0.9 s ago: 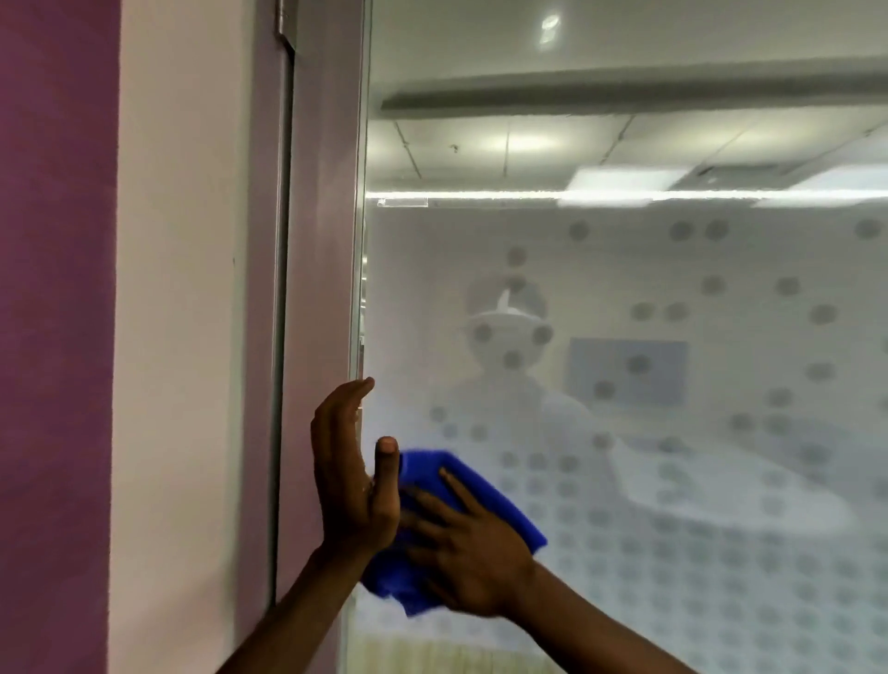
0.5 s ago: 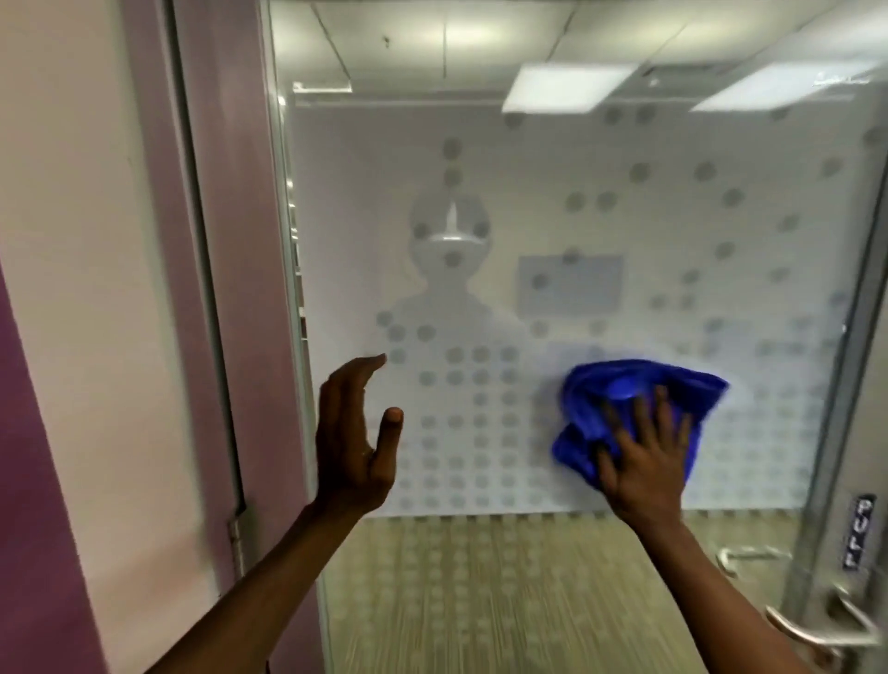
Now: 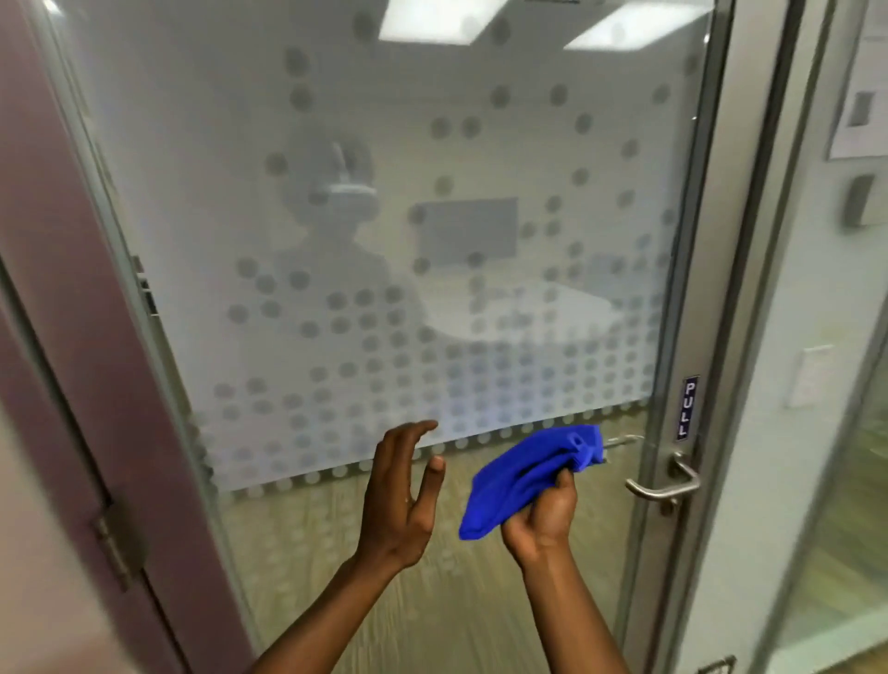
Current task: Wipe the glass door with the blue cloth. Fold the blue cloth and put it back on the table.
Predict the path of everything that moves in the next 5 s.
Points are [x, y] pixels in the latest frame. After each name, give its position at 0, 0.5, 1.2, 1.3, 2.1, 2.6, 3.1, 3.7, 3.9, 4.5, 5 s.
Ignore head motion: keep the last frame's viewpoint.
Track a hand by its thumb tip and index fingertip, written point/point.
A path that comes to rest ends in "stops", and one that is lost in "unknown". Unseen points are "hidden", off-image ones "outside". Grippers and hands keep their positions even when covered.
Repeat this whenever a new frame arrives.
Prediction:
blue cloth: [527, 472] [624, 566] outside outside hidden hidden hidden hidden hidden hidden hidden
left hand: [436, 454]/[438, 425] [556, 542]/[562, 535] outside outside unknown
right hand: [552, 451]/[530, 442] [703, 560]/[615, 501] outside outside unknown

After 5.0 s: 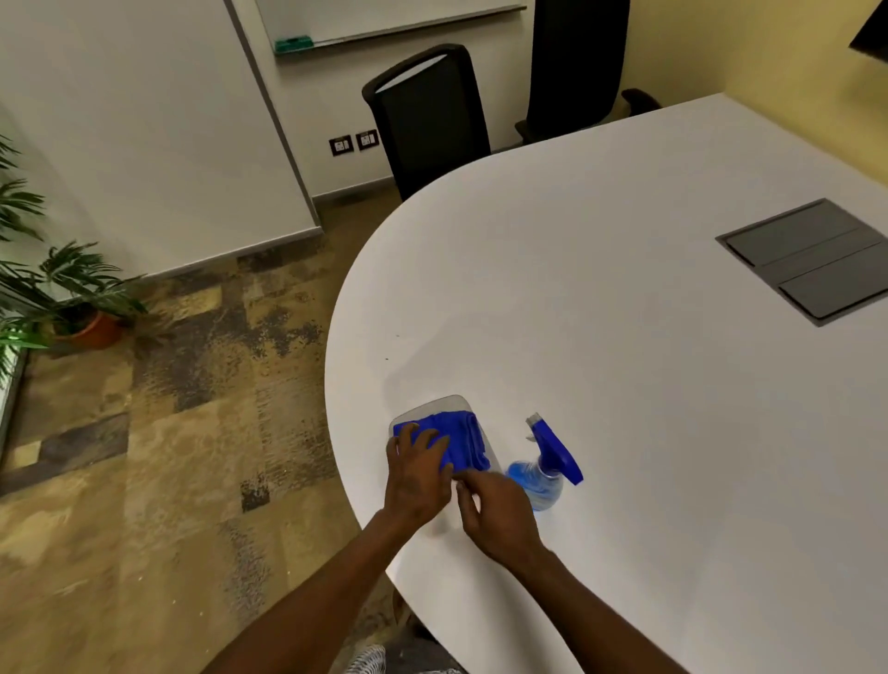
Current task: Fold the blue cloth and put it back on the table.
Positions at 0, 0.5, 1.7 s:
spray bottle with blue trigger: [541, 472] [541, 476] [449, 486]
left hand: [448, 473]/[444, 448] [544, 483]/[531, 459] [454, 507]/[434, 486]
right hand: [460, 488]/[454, 487] [534, 501]/[549, 471] [458, 509]/[455, 479]

